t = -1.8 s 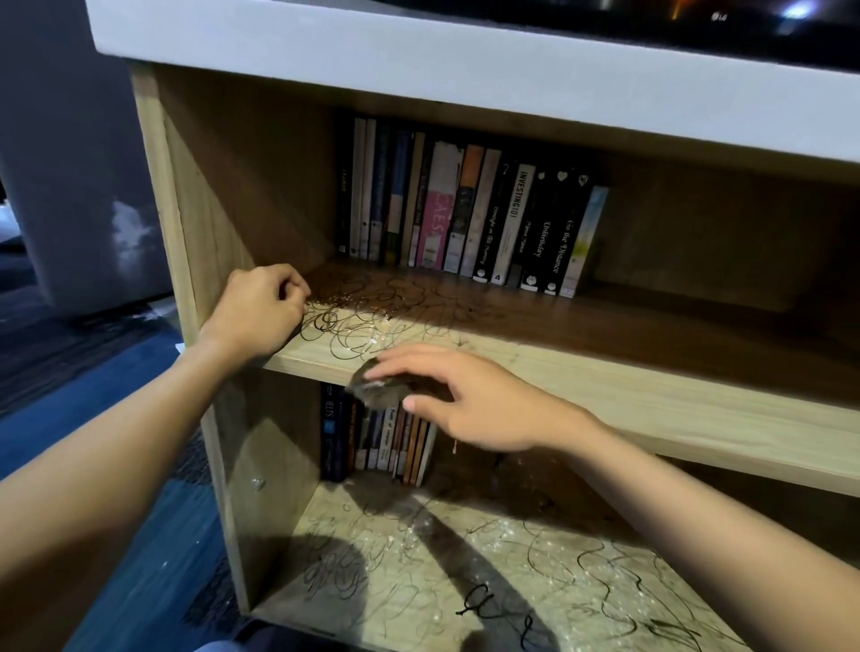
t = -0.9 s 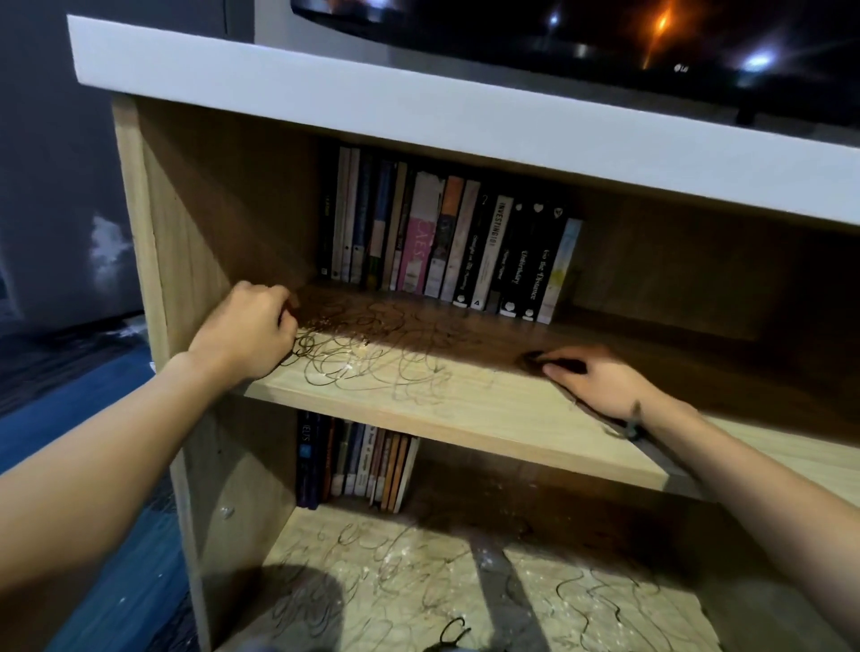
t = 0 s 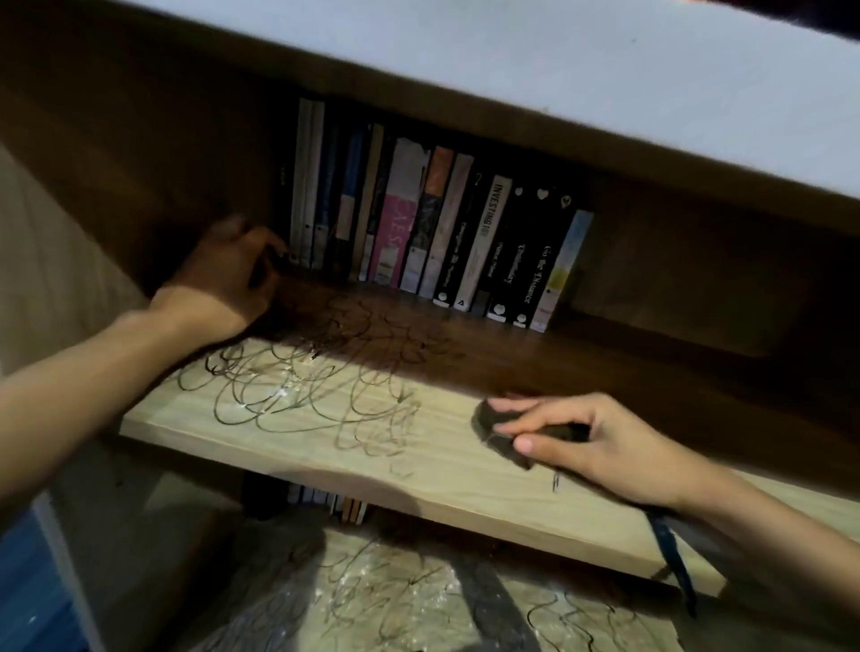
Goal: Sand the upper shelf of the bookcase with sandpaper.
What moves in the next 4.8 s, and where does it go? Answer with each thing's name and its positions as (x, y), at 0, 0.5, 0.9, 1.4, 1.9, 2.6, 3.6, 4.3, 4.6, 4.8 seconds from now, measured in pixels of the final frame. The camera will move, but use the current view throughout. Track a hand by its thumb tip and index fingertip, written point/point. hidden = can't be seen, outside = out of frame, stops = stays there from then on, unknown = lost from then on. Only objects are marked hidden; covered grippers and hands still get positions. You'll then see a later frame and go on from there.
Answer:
dark worn sandpaper piece: (511, 433) (464, 337) (446, 317) (425, 335) (435, 315) (406, 330) (429, 393) (547, 388) (438, 460) (597, 475)
left hand: (263, 273)/(273, 246) (257, 262)/(280, 231) (254, 255)/(273, 232) (258, 254)/(266, 217) (260, 259)/(268, 221) (262, 260)/(272, 227) (264, 258)/(274, 244) (268, 247)/(274, 249) (291, 248)/(300, 238) (282, 269)/(295, 249)
right hand: (517, 447)/(493, 438) (456, 343)/(446, 340) (432, 322)/(427, 328) (420, 340)/(406, 337) (426, 317)/(411, 312) (410, 338)/(387, 328) (434, 395)/(411, 387) (539, 390)/(512, 381) (445, 461)/(413, 433) (611, 479)/(570, 457)

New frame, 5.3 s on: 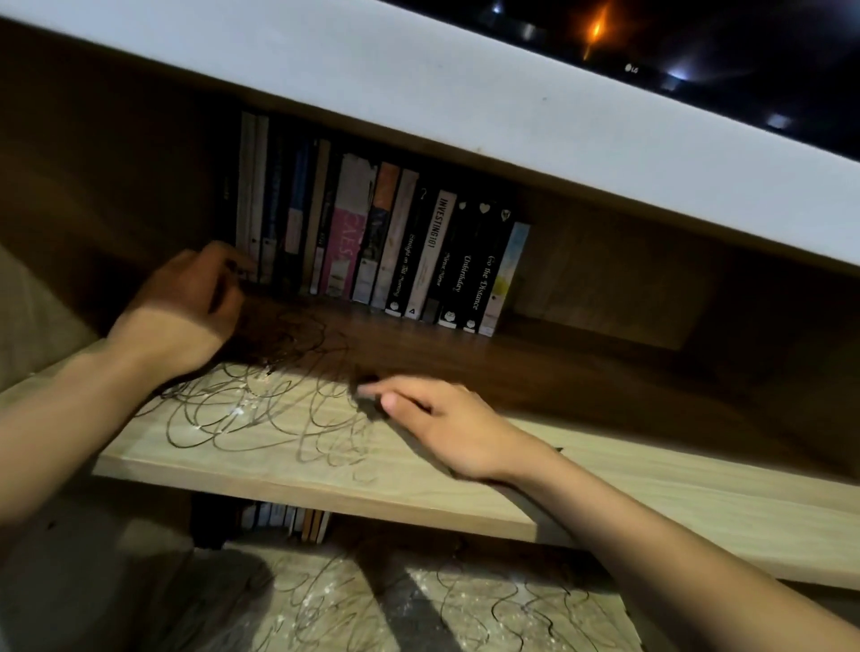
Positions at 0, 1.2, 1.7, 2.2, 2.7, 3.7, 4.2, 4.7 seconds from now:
dark worn sandpaper piece: (383, 399) (389, 382) (395, 423) (344, 446) (341, 486) (454, 442) (603, 498) (531, 435)
left hand: (232, 285)/(249, 262) (232, 283)/(245, 260) (231, 285)/(244, 263) (201, 272)/(208, 247) (211, 279)/(221, 254) (343, 340)/(356, 336) (344, 360)/(347, 356) (387, 386)/(397, 390)
right hand: (398, 395)/(374, 389) (398, 383)/(372, 375) (406, 423)/(374, 407) (373, 430)/(345, 414) (365, 482)/(324, 461) (462, 427)/(454, 436) (659, 492)/(605, 484) (525, 424)/(517, 415)

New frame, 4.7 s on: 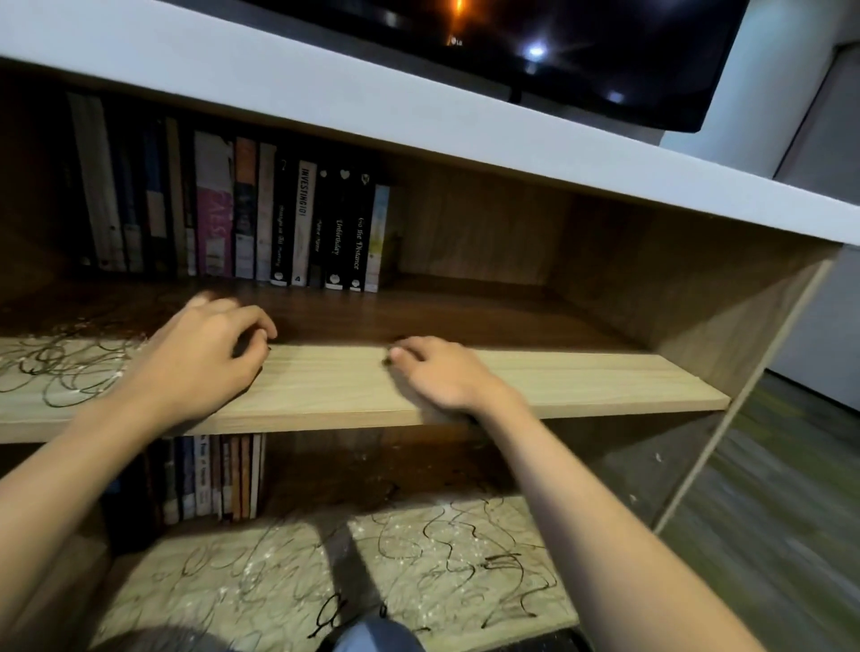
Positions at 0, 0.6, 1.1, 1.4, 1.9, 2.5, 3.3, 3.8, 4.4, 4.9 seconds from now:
dark worn sandpaper piece: (400, 355) (495, 328) (306, 376) (464, 317) (227, 308) (179, 288) (115, 286) (96, 292) (109, 279) (127, 277)
left hand: (264, 332)/(276, 335) (261, 319)/(269, 323) (243, 304)/(254, 303) (200, 306)/(214, 312) (1, 298)/(30, 314) outside outside outside stops
right hand: (390, 344)/(391, 343) (488, 322)/(491, 337) (340, 352)/(313, 357) (456, 309)/(446, 317) (231, 299)/(221, 291) (179, 287)/(158, 284) (125, 294)/(102, 289) (107, 291)/(76, 290) (120, 286)/(87, 281) (125, 285)/(96, 281)

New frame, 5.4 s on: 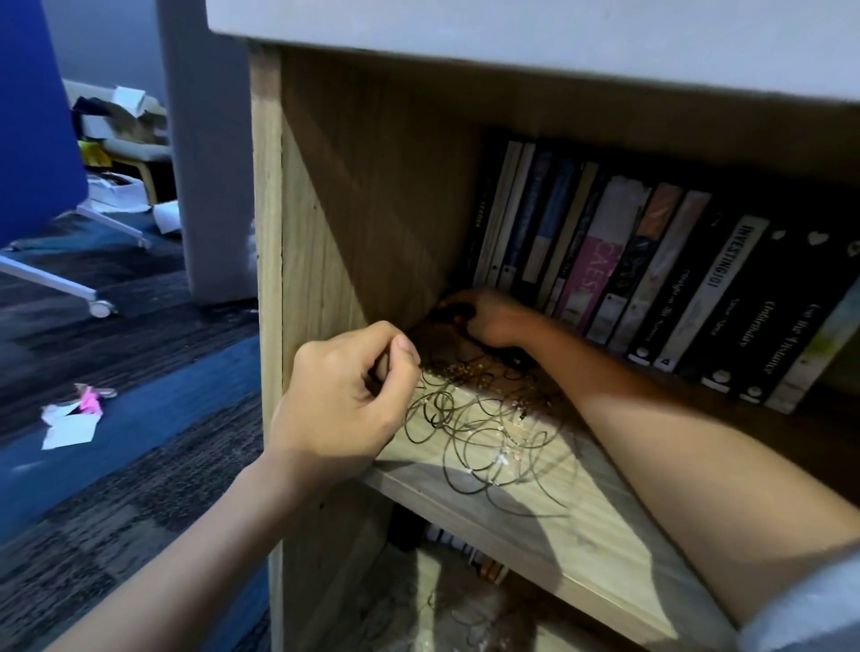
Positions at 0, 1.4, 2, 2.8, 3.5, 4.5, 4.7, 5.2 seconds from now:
dark worn sandpaper piece: (454, 316) (568, 315) (542, 316) (552, 298) (575, 331) (582, 328) (580, 351) (579, 346)
right hand: (458, 322)/(439, 308) (568, 309)/(555, 295) (540, 306)/(525, 299) (543, 287)/(535, 281) (576, 324)/(563, 314) (595, 311)/(567, 301) (583, 351)/(564, 342) (592, 366)/(583, 324)

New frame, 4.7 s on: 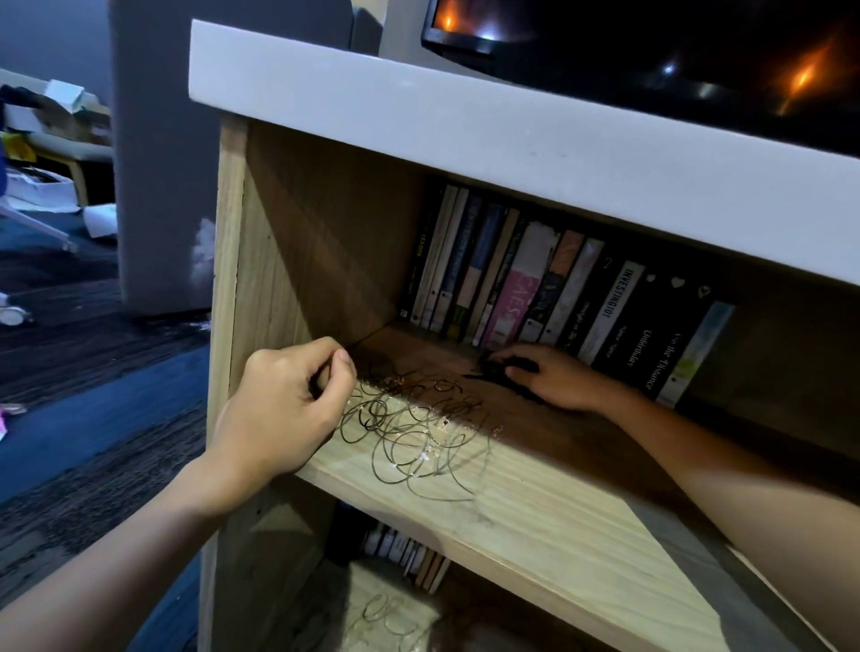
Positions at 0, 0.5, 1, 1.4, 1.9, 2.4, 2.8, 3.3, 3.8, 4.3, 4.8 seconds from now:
dark worn sandpaper piece: (503, 368) (503, 364) (510, 375) (437, 347) (437, 338) (438, 323) (374, 371) (518, 382) (454, 365) (513, 414) (549, 365)
left hand: (348, 353)/(349, 384) (346, 352)/(345, 385) (347, 351)/(349, 381) (348, 352)/(349, 383) (347, 350)/(347, 383) (346, 350)/(349, 378) (326, 337)/(333, 296) (331, 339)/(341, 308) (354, 358)/(361, 331) (327, 343)/(298, 334) (327, 352)/(298, 350)
right hand: (504, 368)/(490, 361) (513, 382)/(507, 345) (504, 370)/(515, 374) (434, 350)/(436, 339) (444, 346)/(446, 333) (448, 336)/(430, 318) (384, 389)/(342, 376) (525, 386)/(503, 368) (467, 358)/(443, 334) (527, 423)/(496, 393) (557, 378)/(539, 354)

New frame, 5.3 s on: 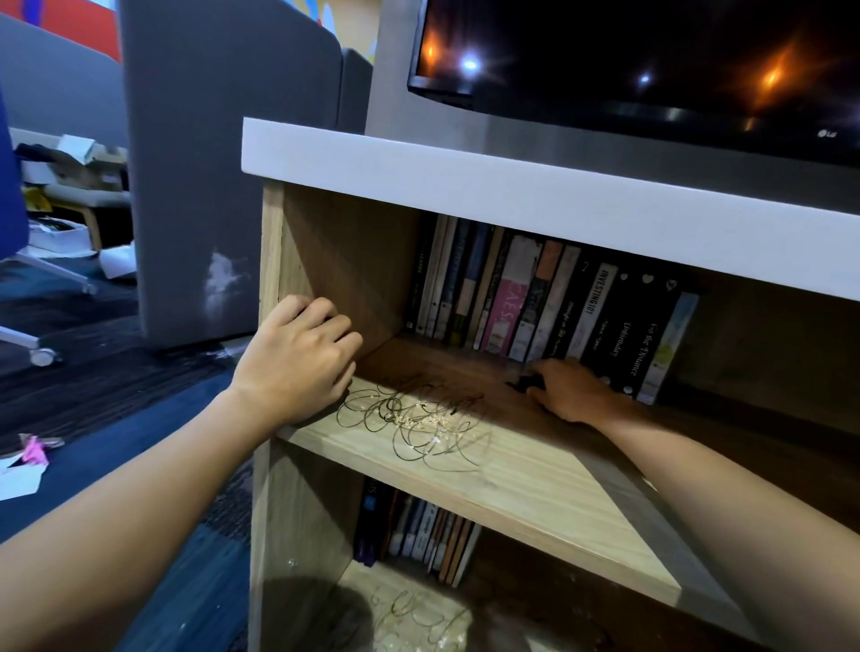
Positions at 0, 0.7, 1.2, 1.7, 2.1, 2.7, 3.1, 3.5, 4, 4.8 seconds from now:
dark worn sandpaper piece: (529, 383) (469, 359) (362, 367) (360, 375) (431, 358) (443, 381) (408, 384) (450, 375) (418, 361) (433, 428)
left hand: (351, 357)/(327, 354) (349, 356)/(328, 349) (335, 354)/(334, 345) (318, 308)/(311, 315) (333, 308)/(321, 319) (344, 310)/(327, 326) (344, 333)/(328, 338) (340, 335)/(327, 342) (340, 333)/(328, 344) (333, 343)/(322, 348)
right hand: (528, 386)/(527, 380) (457, 376)/(450, 360) (358, 377)/(354, 366) (355, 387)/(339, 381) (439, 367)/(418, 355) (445, 379)/(429, 364) (405, 402)/(398, 379) (443, 382)/(436, 365) (413, 371)/(396, 348) (440, 441)/(413, 423)

